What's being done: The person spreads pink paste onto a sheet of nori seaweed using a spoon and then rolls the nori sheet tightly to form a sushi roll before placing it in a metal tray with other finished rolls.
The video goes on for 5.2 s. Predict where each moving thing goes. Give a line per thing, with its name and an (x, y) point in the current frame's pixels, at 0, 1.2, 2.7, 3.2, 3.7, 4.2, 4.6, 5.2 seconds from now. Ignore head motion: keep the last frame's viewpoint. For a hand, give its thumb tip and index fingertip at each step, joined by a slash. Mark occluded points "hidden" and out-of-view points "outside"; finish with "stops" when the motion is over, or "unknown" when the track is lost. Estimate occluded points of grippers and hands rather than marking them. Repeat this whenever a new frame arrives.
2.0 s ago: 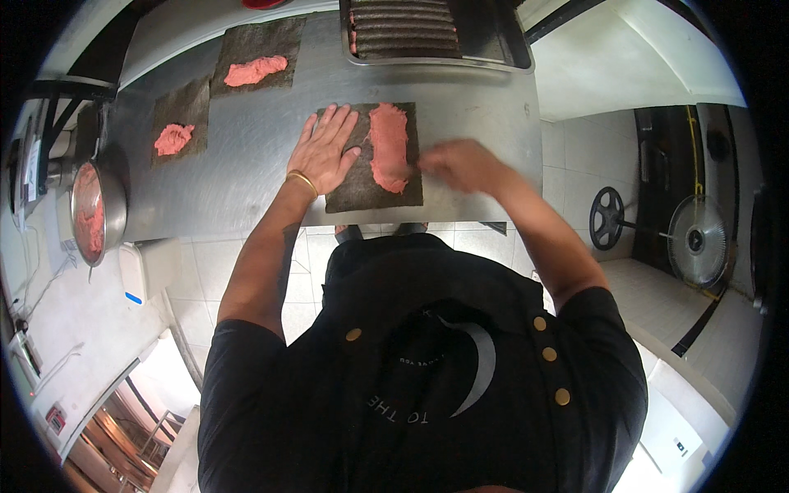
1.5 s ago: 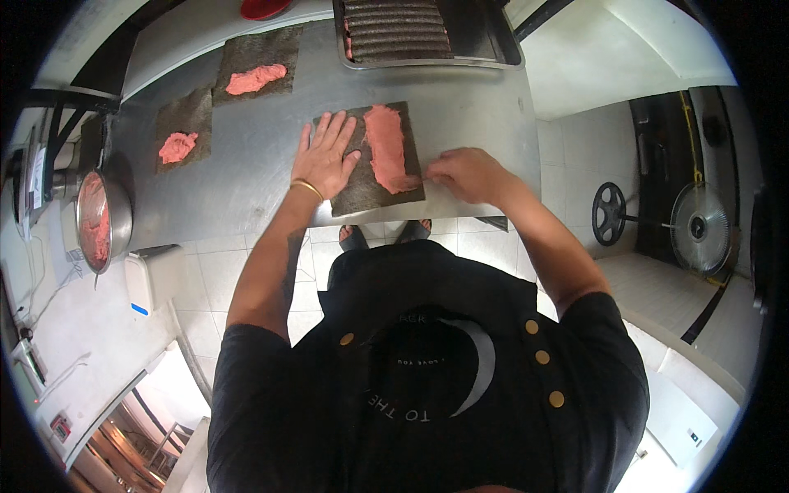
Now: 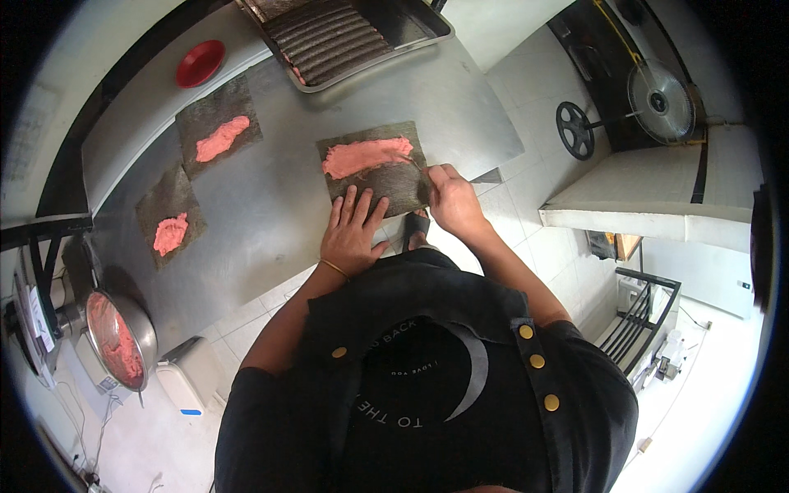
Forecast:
metal spoon: (413, 163) (332, 134) (374, 154) (383, 175) (378, 192) (372, 159) (384, 176) (372, 173)
nori sheet with pink paste: (374, 170) (332, 174) stops
left hand: (386, 242)/(383, 200) (320, 202)/(299, 182) (341, 204)/(312, 180) unknown
right hand: (435, 187)/(432, 175) (362, 124)/(349, 127) (413, 150)/(391, 148) (415, 170)/(398, 168) (411, 182)/(394, 182) (411, 151)/(391, 152) (421, 172)/(401, 169) (404, 158)/(383, 155)

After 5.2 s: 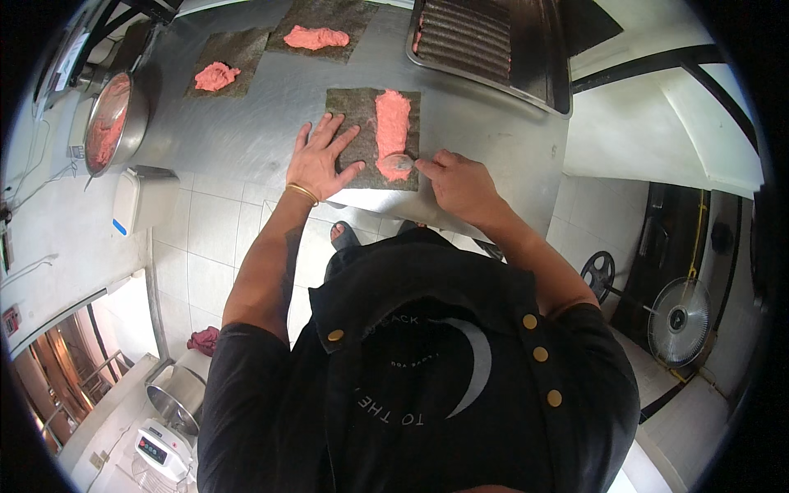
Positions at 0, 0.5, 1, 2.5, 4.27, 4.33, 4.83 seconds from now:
metal spoon: (404, 163) (396, 152) (396, 134) (404, 165) (412, 148) (414, 138) (381, 166)
nori sheet with pink paste: (374, 138) (373, 137) hidden (374, 136) (373, 137) (373, 137) (359, 123)
right hand: (440, 173)/(425, 157) (428, 171)/(413, 158) (422, 155)/(412, 144) (429, 172)/(418, 169) (448, 152)/(438, 148) (448, 139)/(440, 135) (421, 169)/(406, 165)

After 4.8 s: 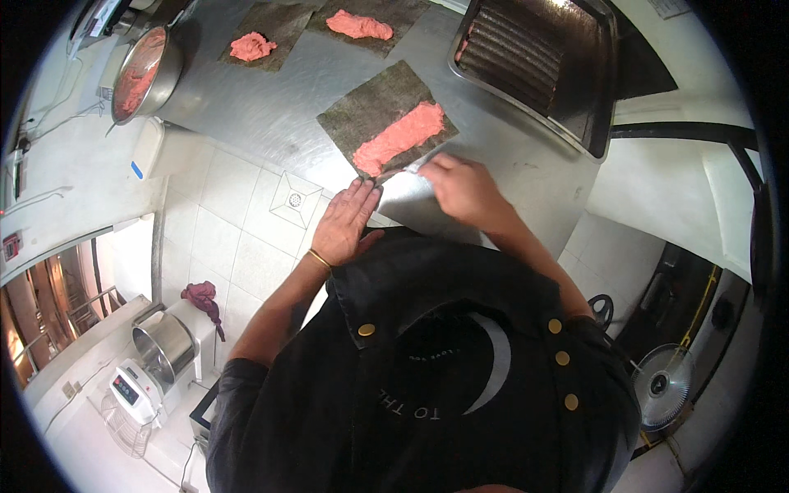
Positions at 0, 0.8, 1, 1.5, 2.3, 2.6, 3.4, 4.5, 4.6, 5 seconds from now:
metal spoon: (399, 170) (425, 144) (399, 150) (450, 132) (430, 128) (412, 135) (423, 171) (465, 136) (425, 156) (437, 148)
nori sheet with pink paste: (387, 121) (392, 119) (394, 118) (390, 120) (386, 123) (386, 124) (381, 137) stops
left hand: (378, 233)/(378, 190) (373, 214)/(385, 186) (376, 210)/(387, 183) (379, 213)/(386, 179) (375, 220)/(381, 188) (375, 220)/(382, 187) (377, 202)/(344, 137) (363, 201)/(340, 127) stops
right hand: (439, 181)/(425, 174) (437, 182)/(433, 162) (421, 185)/(414, 165) (462, 161)/(461, 143) (446, 158)/(440, 142) (432, 164)/(424, 146) (454, 184)/(440, 175) (486, 167)/(482, 160) (450, 186)/(444, 178) (460, 174)/(453, 166)

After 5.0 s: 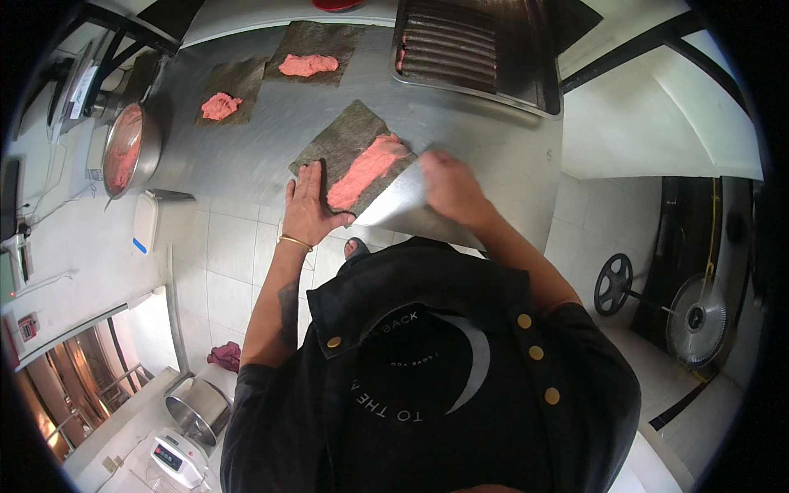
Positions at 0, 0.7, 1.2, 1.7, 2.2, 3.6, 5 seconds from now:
metal spoon: (404, 154) (399, 141) (393, 153) (357, 202) (376, 171) (397, 165) (397, 144)
nori sheet with pink paste: (353, 158) (352, 159) (352, 158) (356, 156) (355, 156) (377, 180) (375, 180)
left hand: (352, 222)/(315, 162) (351, 223)/(314, 162) (352, 222)/(316, 163) (356, 219)/(322, 163) (358, 216)/(323, 162) (357, 189)/(350, 156) (355, 187)/(353, 157)
right hand: (432, 172)/(424, 166) (427, 163)/(416, 153) (420, 176)/(418, 171) (390, 211)/(390, 204) (395, 188)/(398, 183) (422, 167)/(418, 164) (427, 140)/(417, 138)

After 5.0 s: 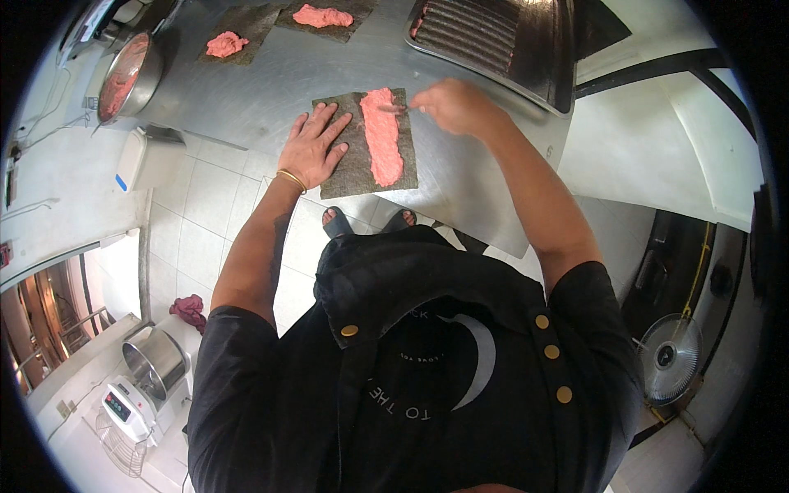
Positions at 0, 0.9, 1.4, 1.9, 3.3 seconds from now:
metal spoon: (394, 108) (423, 128) (405, 114) (420, 177) (419, 168)
right hand: (427, 110)/(417, 107) (452, 145)/(438, 134) (432, 126)/(417, 116) (456, 198)/(438, 184) (449, 190)/(433, 173)

